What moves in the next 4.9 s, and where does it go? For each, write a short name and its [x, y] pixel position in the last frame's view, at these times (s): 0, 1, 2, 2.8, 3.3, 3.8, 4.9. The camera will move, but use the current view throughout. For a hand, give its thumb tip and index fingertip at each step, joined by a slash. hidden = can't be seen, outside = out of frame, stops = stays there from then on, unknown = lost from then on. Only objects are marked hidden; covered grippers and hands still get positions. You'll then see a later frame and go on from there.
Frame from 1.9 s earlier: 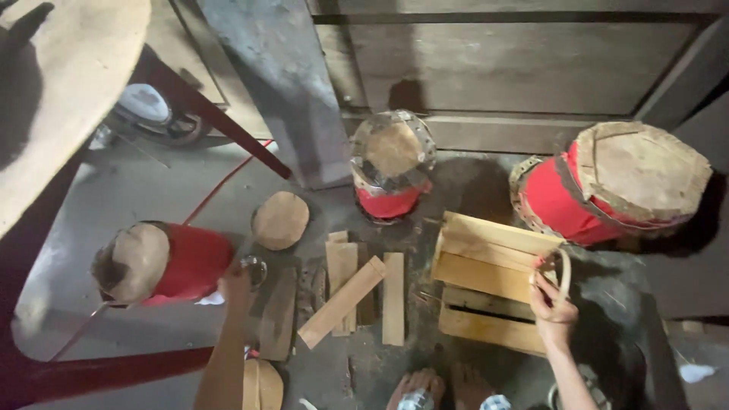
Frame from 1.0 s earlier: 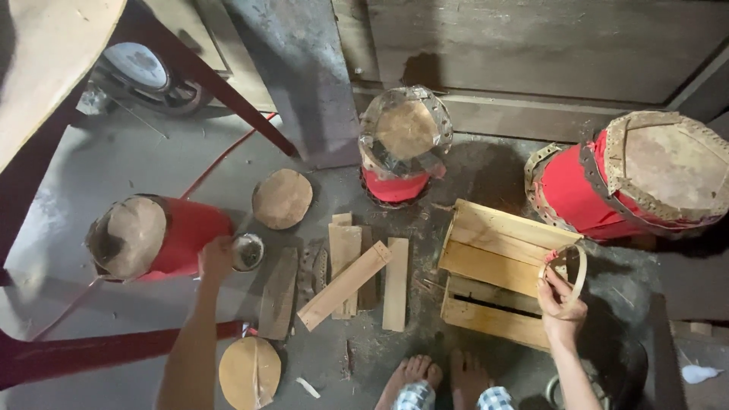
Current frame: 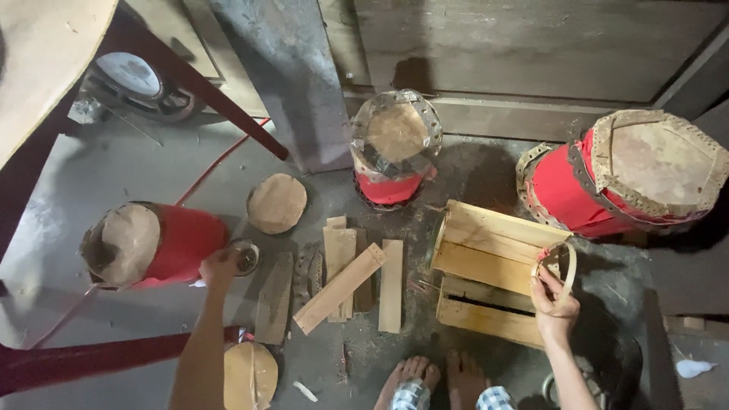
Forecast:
left hand: [234, 252]/[229, 252] [340, 247]/[349, 239] [242, 262]/[242, 250] [230, 259]/[230, 252] [234, 264]/[229, 247] [233, 261]/[229, 256] [466, 229]/[472, 220]

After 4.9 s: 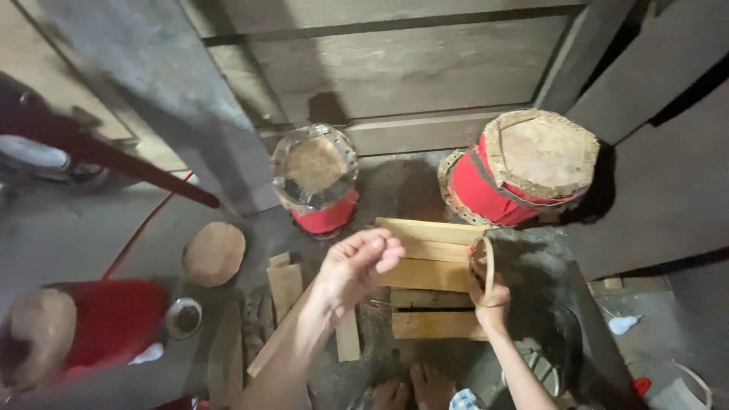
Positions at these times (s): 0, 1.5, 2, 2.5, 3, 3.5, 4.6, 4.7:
left hand: [381, 241]/[386, 231] [236, 312]/[242, 294] [171, 316]/[175, 309] [366, 393]/[367, 389] [468, 273]/[473, 270] [471, 272]/[472, 269] [473, 268]/[475, 266] [472, 265]/[473, 264]

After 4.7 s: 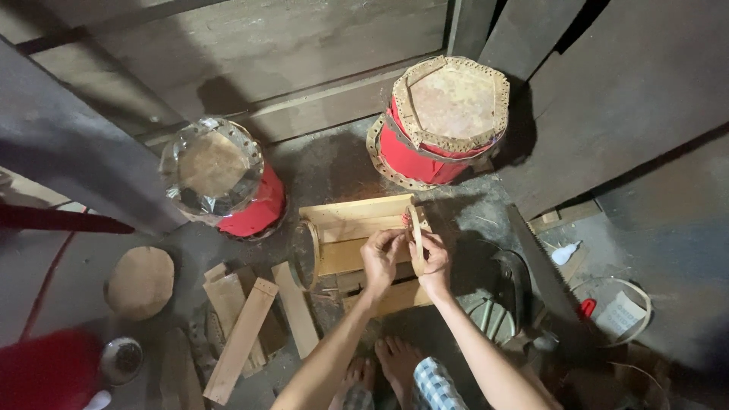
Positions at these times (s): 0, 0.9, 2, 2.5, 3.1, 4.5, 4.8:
left hand: [403, 237]/[404, 235] [407, 240]/[407, 239] [413, 243]/[412, 242] [413, 242]/[414, 242] [411, 245]/[410, 243] stops
right hand: [409, 243]/[410, 234] [410, 244]/[411, 232] [413, 245]/[412, 231] [415, 245]/[414, 229] [416, 242]/[415, 230] [514, 379]/[528, 357] [531, 393]/[542, 382]

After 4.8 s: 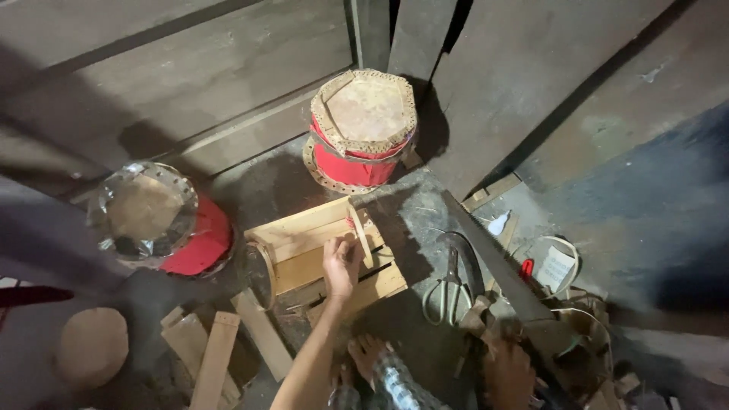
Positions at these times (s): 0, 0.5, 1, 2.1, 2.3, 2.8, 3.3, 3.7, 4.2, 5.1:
claw hammer with wooden handle: [487, 327] [492, 332] [470, 282] [396, 261] [396, 260] [396, 258] [398, 259] [396, 263] stops
left hand: [358, 247]/[356, 244] [359, 248]/[353, 247] [357, 252]/[354, 247] [352, 254]/[349, 251] [353, 254]/[351, 249] [352, 255]/[350, 250] [353, 254]/[349, 251] [352, 252]/[348, 251] [354, 253]/[350, 247] [357, 269]/[353, 253]
right hand: [492, 356]/[499, 344] [497, 347]/[503, 342] [463, 302]/[462, 277] [397, 272]/[388, 256] [399, 271]/[386, 255] [397, 267]/[385, 250] [399, 271]/[388, 248] [399, 273]/[392, 254] [404, 277]/[397, 256] [405, 281]/[402, 258]

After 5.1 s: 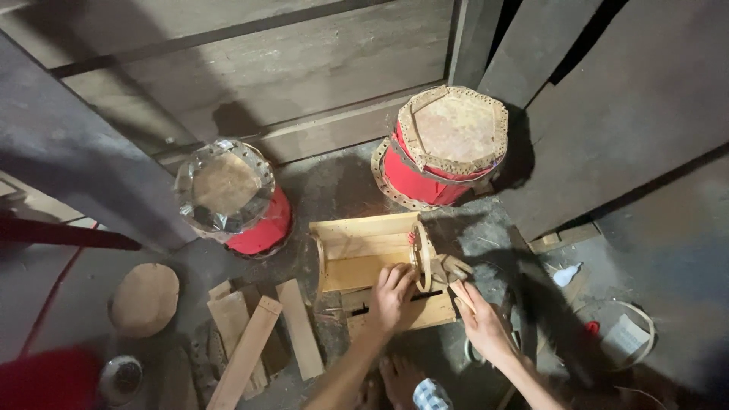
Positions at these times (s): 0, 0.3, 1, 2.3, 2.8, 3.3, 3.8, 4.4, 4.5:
right hand: [461, 309]/[461, 285] [452, 303]/[448, 278] [458, 301]/[448, 272] [452, 296]/[449, 279] [445, 300]/[442, 282] [447, 301]/[443, 294] [446, 299]/[441, 295] [453, 307]/[445, 291] [453, 307]/[446, 290]

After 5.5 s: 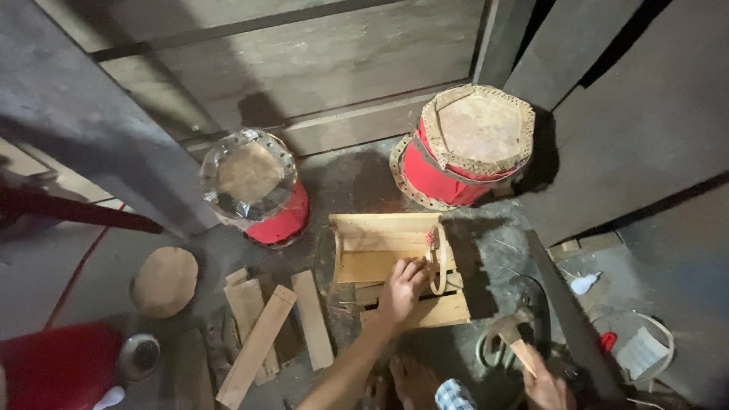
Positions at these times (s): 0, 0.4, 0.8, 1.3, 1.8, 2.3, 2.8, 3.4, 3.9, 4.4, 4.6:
claw hammer with wooden handle: [522, 353] [506, 317] [506, 317] [506, 317] [506, 317] [506, 317] [506, 317] [506, 317] [535, 343] [540, 334] [515, 291]
left hand: [430, 281]/[431, 267] [432, 278]/[428, 271] [431, 274]/[430, 265] [411, 308]/[421, 280] [351, 283]/[336, 271] [347, 260]/[340, 240] stops
right hand: [526, 371]/[530, 347] [457, 260]/[465, 229] [426, 242]/[436, 230] [426, 248]/[430, 232] [429, 249]/[433, 234] [429, 250]/[439, 233] [430, 252]/[441, 236] [430, 256]/[448, 231] [524, 379]/[534, 357] [540, 369]/[544, 348] [502, 328]/[497, 304]

